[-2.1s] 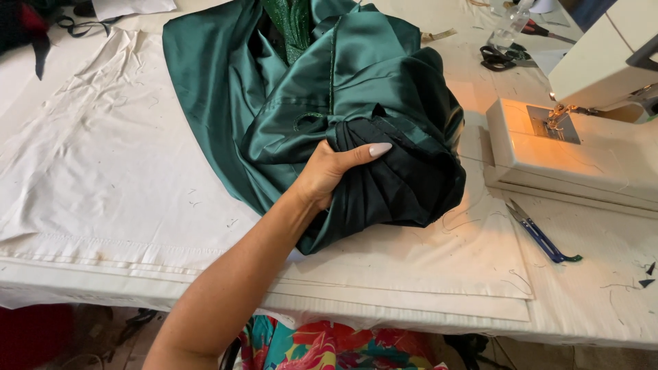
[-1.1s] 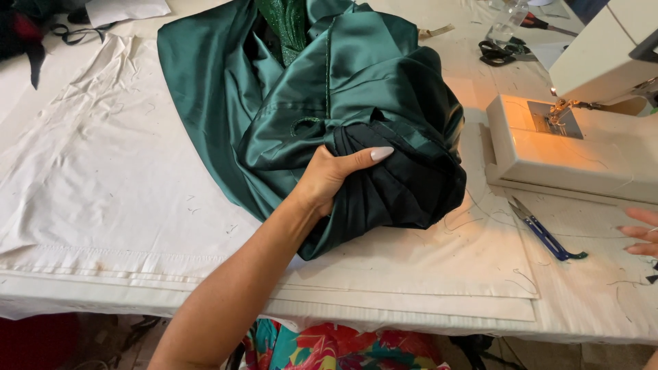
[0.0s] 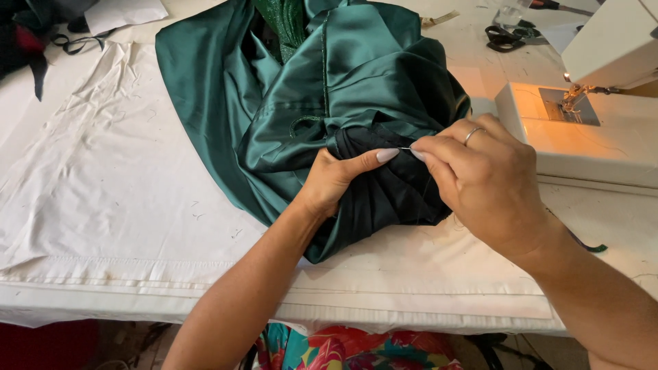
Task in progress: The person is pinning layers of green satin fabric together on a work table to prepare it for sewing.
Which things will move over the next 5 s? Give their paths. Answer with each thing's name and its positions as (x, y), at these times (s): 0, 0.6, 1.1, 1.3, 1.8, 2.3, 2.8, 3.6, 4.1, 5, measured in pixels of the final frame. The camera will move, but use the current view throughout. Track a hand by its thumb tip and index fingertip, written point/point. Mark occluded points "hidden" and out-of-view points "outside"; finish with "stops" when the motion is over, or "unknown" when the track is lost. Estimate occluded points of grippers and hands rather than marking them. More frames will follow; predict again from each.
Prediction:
left hand: (394, 155)/(396, 142) (394, 153)/(397, 144) (392, 154)/(396, 144) (391, 153)/(397, 143) (391, 159)/(397, 145) (391, 168)/(398, 150) (389, 166)/(398, 150) (391, 163)/(398, 152) (391, 161)/(397, 149) (391, 168)/(398, 148)
right hand: (424, 144)/(420, 144) (423, 134)/(418, 145) (423, 130)/(420, 146) (419, 132)/(418, 145) (412, 151)/(412, 145) (415, 158)/(409, 155) (422, 156)/(411, 152) (425, 155)/(412, 149) (420, 152)/(410, 148) (420, 153)/(412, 153)

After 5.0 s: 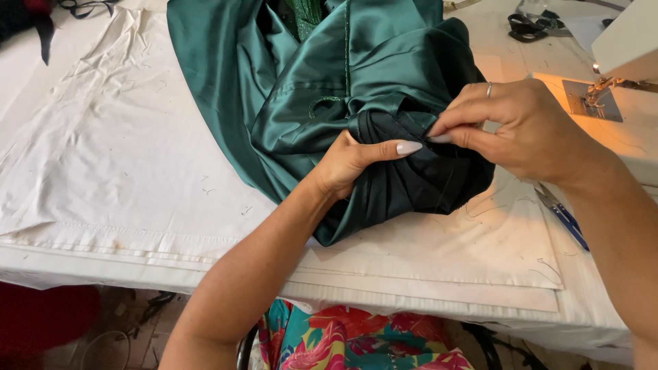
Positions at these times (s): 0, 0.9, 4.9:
left hand: (413, 150)/(420, 130) (412, 150)/(419, 131) (397, 121)/(395, 109)
right hand: (443, 136)/(435, 136) (443, 133)/(435, 135) outside/(633, 129)

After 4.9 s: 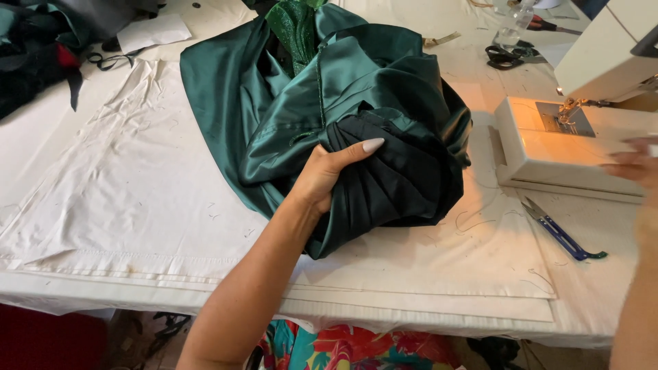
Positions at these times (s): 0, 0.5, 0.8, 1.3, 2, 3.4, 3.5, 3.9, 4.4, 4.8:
threaded sewing needle: hidden hidden (422, 134) (422, 149) hidden (429, 154) (432, 155) (445, 138) hidden hidden
left hand: (380, 144)/(380, 134) (378, 152)/(379, 140) (377, 161)/(379, 142) (377, 150)/(373, 141) (381, 137)/(377, 133) (388, 143)/(372, 139) (388, 141)/(372, 138) (387, 139)/(373, 138) (384, 140)/(372, 137) (379, 134)/(370, 133)
right hand: (628, 141)/(597, 141) (406, 155)/(410, 147) (405, 152)/(417, 155) (401, 159)/(410, 153) (409, 153)/(411, 153) (412, 161)/(420, 152) (413, 163)/(423, 151) (419, 166)/(439, 143) (398, 162)/(420, 121) (399, 163)/(413, 119)

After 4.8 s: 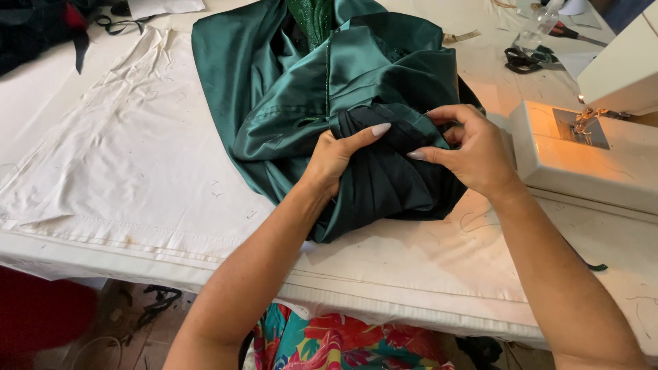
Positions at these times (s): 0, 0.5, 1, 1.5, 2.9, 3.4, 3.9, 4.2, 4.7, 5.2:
green satin garment: (335, 116) (335, 114) (332, 120) (331, 121) (321, 120) stops
left hand: (398, 124)/(388, 123) (399, 133)/(387, 127) (391, 139)/(389, 130) (398, 134)/(391, 128) (383, 128)/(380, 123) (385, 132)/(381, 126) (387, 134)/(384, 126) stops
right hand: (413, 157)/(432, 113) (416, 164)/(435, 114) (530, 117)/(520, 93) (414, 135)/(403, 127) (414, 126)/(410, 124) (414, 125)/(410, 125) (417, 126)/(412, 127) (413, 126)/(410, 124) (411, 125)/(408, 122) (406, 131)/(405, 125)

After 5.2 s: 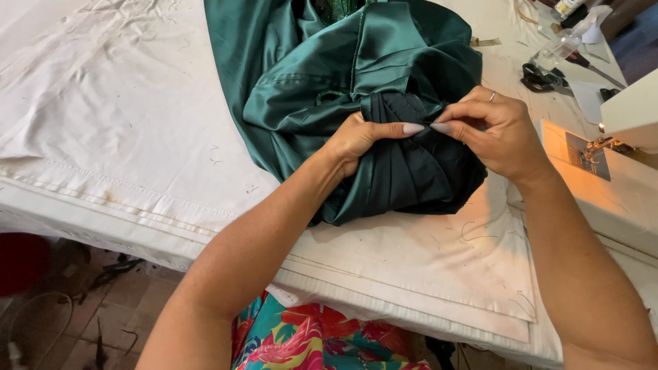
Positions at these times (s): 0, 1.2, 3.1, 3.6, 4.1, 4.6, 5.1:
green satin garment: (354, 100) (353, 96) (357, 96) (357, 95) (360, 94) (366, 89) (379, 99)
left hand: (417, 131)/(415, 119) (420, 124)/(410, 119) (429, 128)/(416, 114) (429, 127)/(416, 115) (431, 127)/(418, 115) (441, 108)/(421, 99) (450, 158)/(436, 145)
right hand: (437, 127)/(437, 121) (424, 122)/(423, 104) unknown

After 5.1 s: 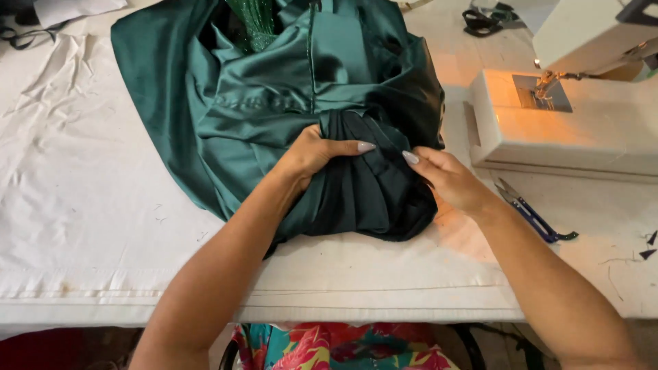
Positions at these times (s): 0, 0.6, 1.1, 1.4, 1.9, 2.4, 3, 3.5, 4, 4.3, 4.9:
green satin garment: (298, 113) (305, 114) (307, 111) (305, 113) (303, 115) (300, 117) (299, 118) (297, 116) (295, 117) (288, 119) (287, 129)
left hand: (379, 152)/(367, 140) (377, 143)/(369, 132) (380, 135)/(372, 128) (378, 144)/(370, 129) (377, 151)/(369, 131) (375, 140)/(366, 131) (370, 127)/(363, 128) (371, 137)/(359, 127) (364, 134)/(357, 125) (358, 138)/(354, 128) (362, 149)/(358, 134)
right hand: (414, 160)/(406, 170) (418, 168)/(420, 162) (399, 162)/(412, 161) (394, 165)/(404, 147) (394, 164)/(406, 168) (398, 163)/(410, 179) (394, 168)/(418, 180) (385, 167)/(414, 143) (408, 170)/(421, 153) (533, 161)/(505, 153) (637, 160)/(634, 127)

